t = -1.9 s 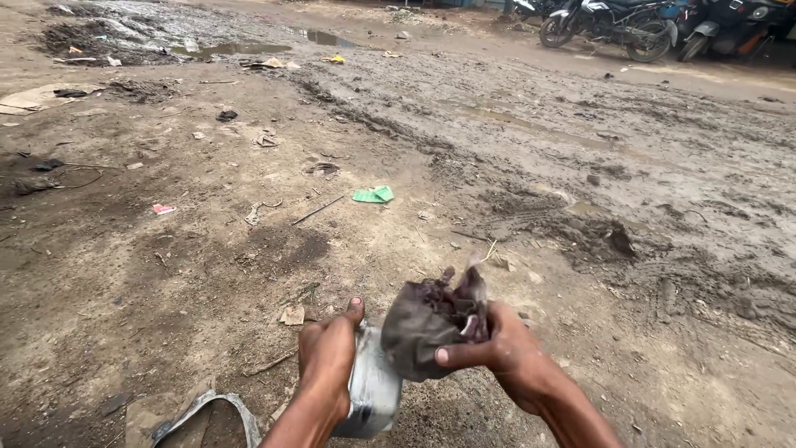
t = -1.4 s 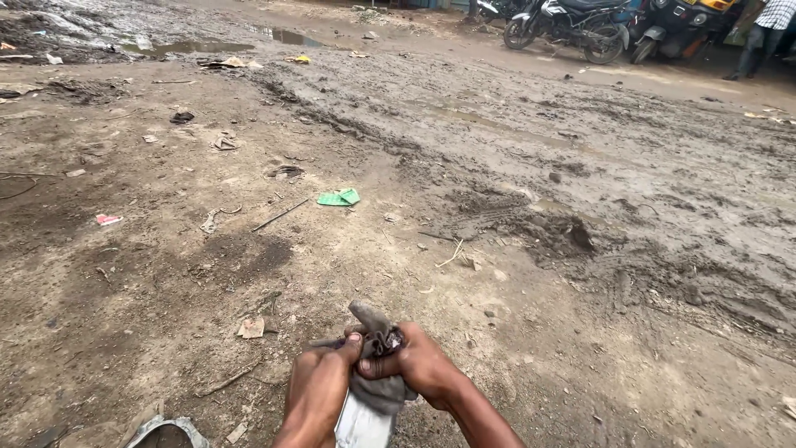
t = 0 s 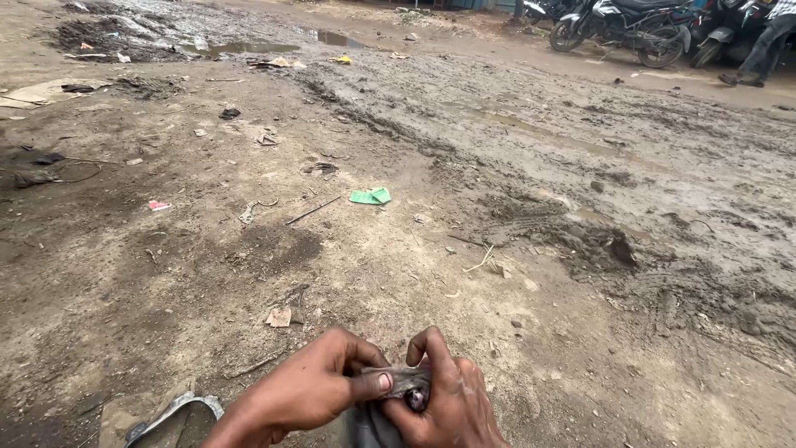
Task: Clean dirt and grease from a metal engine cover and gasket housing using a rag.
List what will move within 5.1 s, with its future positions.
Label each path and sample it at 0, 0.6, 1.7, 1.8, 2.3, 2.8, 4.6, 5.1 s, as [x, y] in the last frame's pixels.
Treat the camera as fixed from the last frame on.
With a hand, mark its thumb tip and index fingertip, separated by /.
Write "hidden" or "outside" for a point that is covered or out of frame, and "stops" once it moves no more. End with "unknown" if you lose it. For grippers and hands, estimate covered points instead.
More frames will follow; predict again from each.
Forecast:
silver metal engine cover: [363, 421] [401, 350] [373, 359] [382, 360] [385, 363] [392, 374] hidden hidden
dirty gray-purple rag: [396, 388] [415, 406] [363, 377] [370, 341] [351, 365] [364, 373] outside [439, 435]
left hand: [391, 386]/[388, 392] [362, 309]/[388, 332] [340, 321]/[325, 281] [344, 321]/[335, 283] [340, 325]/[327, 283] [350, 333]/[329, 290] unknown
right hand: [385, 396]/[402, 355] [418, 384]/[429, 383] [360, 396]/[363, 359] [348, 369]/[367, 321] [363, 390]/[349, 346] [355, 385]/[354, 358] outside/[413, 434] [434, 439]/[428, 413]

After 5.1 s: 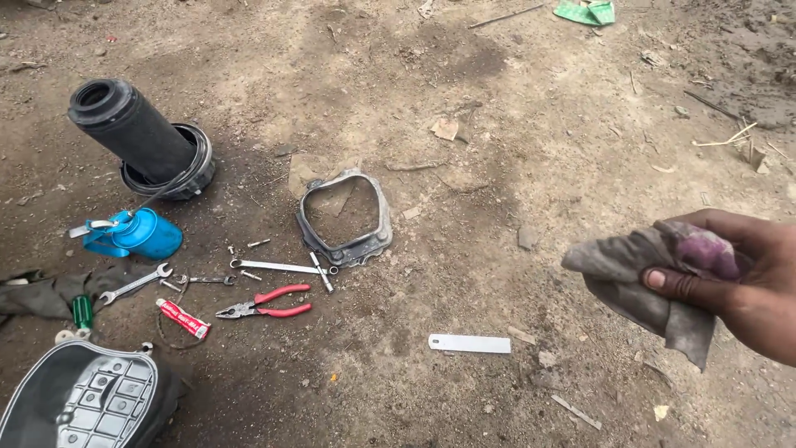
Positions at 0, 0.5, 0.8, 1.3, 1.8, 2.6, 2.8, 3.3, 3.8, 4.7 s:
dirty gray-purple rag: [653, 276] [632, 260] [590, 256] [587, 222] [559, 295] [569, 301] [532, 319] [541, 315] [574, 308] [614, 295]
ring-shaped metal gasket housing: [345, 218] [345, 218] [339, 205] [394, 223] [423, 251] [480, 305] [476, 278] [478, 273] [477, 307] [487, 269]
right hand: [649, 276]/[645, 253] [638, 260]/[637, 235] [588, 251]/[587, 234] [595, 220]/[583, 194] [549, 270]/[551, 262] [587, 262]/[595, 239] [565, 275]/[573, 249] [559, 281]/[555, 248] [580, 274]/[579, 254] [632, 262]/[667, 244]

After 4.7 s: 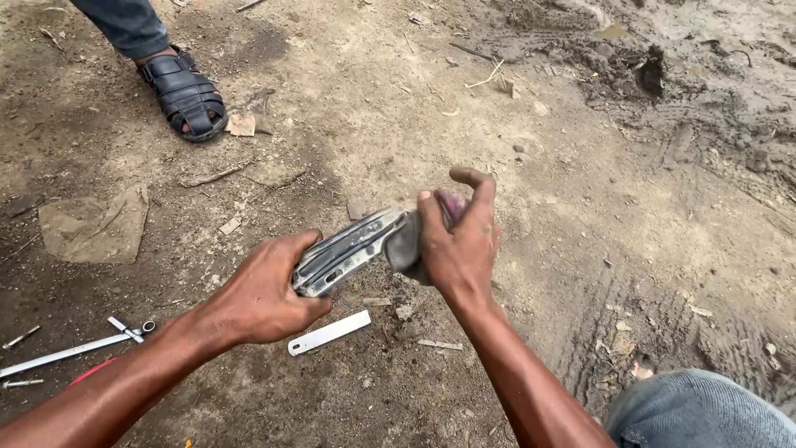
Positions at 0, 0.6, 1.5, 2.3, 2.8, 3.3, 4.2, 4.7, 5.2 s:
dirty gray-purple rag: [420, 236] [357, 234] [355, 248] [360, 245] [442, 170] [349, 239] [350, 208] [380, 198] [349, 235]
ring-shaped metal gasket housing: [348, 253] [328, 242] [330, 245] [331, 255] [353, 234] [340, 297] [335, 239] [343, 226] [337, 235]
left hand: [323, 302]/[329, 268] [355, 277]/[348, 253] [344, 282]/[343, 238] [342, 283]/[345, 243] [330, 296]/[336, 264] [320, 331]/[350, 303] [331, 280]/[339, 274] [344, 279]/[346, 263] [335, 290]/[344, 253]
right hand: [423, 203]/[445, 179] [345, 234]/[352, 212] [363, 251]/[352, 221] [357, 259]/[344, 235] [440, 166]/[438, 137] [339, 252]/[347, 244] [362, 197]/[370, 187] [377, 196]/[376, 195] [362, 218]/[362, 212]

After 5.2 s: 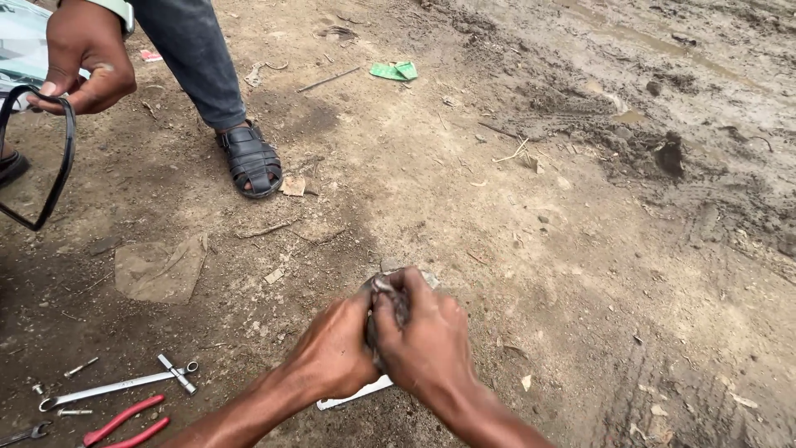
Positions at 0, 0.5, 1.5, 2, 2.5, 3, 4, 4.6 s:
dirty gray-purple rag: [386, 305] [382, 331] [406, 321] [411, 296] [390, 337] [393, 328] [410, 329] [423, 292]
ring-shaped metal gasket housing: [373, 305] [369, 306] [356, 314] [377, 313] [376, 328] [374, 344] [377, 304] [372, 295]
left hand: [369, 360]/[379, 323] [377, 366]/[380, 328] [352, 380]/[354, 332] [390, 349]/[362, 299] [391, 368]/[381, 348] [347, 338]/[361, 333] [378, 294]/[405, 311] [358, 231]/[400, 263]
right hand: [399, 290]/[398, 284] [402, 287]/[403, 288] [394, 292]/[400, 275] [415, 268]/[419, 264] [396, 319]/[372, 317] [417, 324]/[392, 316] [406, 277]/[403, 267] [421, 237]/[419, 237]

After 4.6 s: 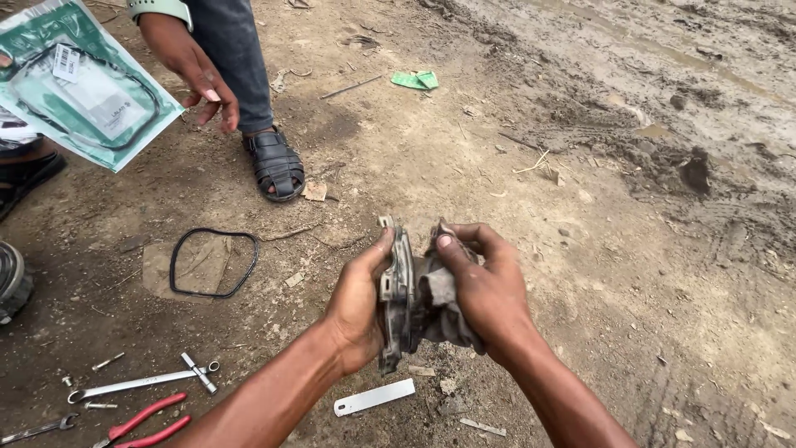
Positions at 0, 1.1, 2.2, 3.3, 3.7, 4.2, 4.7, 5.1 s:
dirty gray-purple rag: [445, 296] [414, 319] [389, 368] [426, 341] [414, 315] [412, 332] [396, 380] [392, 345]
ring-shaped metal gasket housing: [396, 296] [367, 315] [353, 293] [383, 288] [381, 311] [385, 318] [367, 313] [366, 314]
left hand: [385, 233]/[424, 266] [365, 249]/[392, 261] [351, 253]/[381, 266] [351, 205]/[401, 244] [364, 231]/[410, 265] [365, 244]/[405, 274] [342, 242]/[385, 263] [361, 240]/[397, 271]
right hand: [445, 242]/[442, 241] [414, 308]/[401, 296] [383, 320]/[382, 309] [397, 312]/[405, 284] [406, 281]/[404, 259] [405, 307]/[401, 271] [399, 353]/[391, 332] [386, 329]/[386, 303]

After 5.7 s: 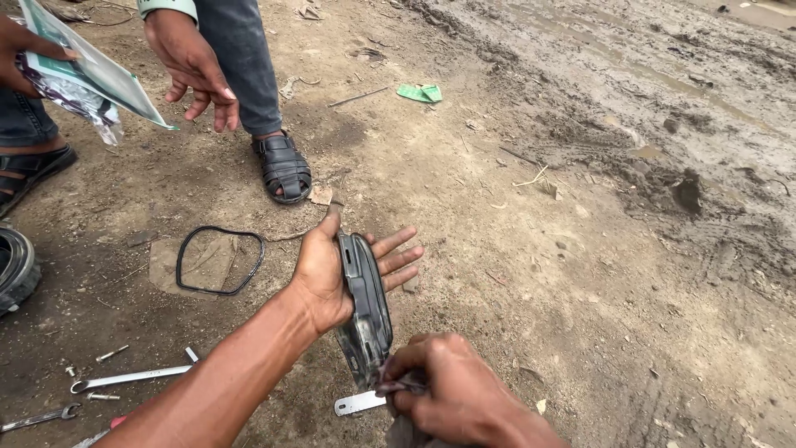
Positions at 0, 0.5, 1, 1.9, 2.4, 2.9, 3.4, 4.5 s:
dirty gray-purple rag: [404, 411] [412, 385] [419, 383] [414, 362] [430, 348] [427, 370] [449, 294] [424, 274]
ring-shaped metal gasket housing: [363, 309] [393, 305] [391, 315] [389, 296] [390, 317] [371, 303] [393, 300] [419, 347]
left hand: [329, 212]/[378, 233] [393, 242]/[426, 276] [386, 254]/[417, 289] [369, 229]/[414, 249] [376, 235]/[416, 260] [335, 230]/[384, 225] [374, 220]/[420, 258] [388, 263]/[405, 279]
right hand: [405, 386]/[389, 374] [403, 349]/[406, 332] [408, 337]/[403, 325] [415, 333]/[413, 310] [412, 304]/[410, 298] [406, 354]/[412, 341] [437, 266]/[434, 256] [415, 278]/[409, 275]

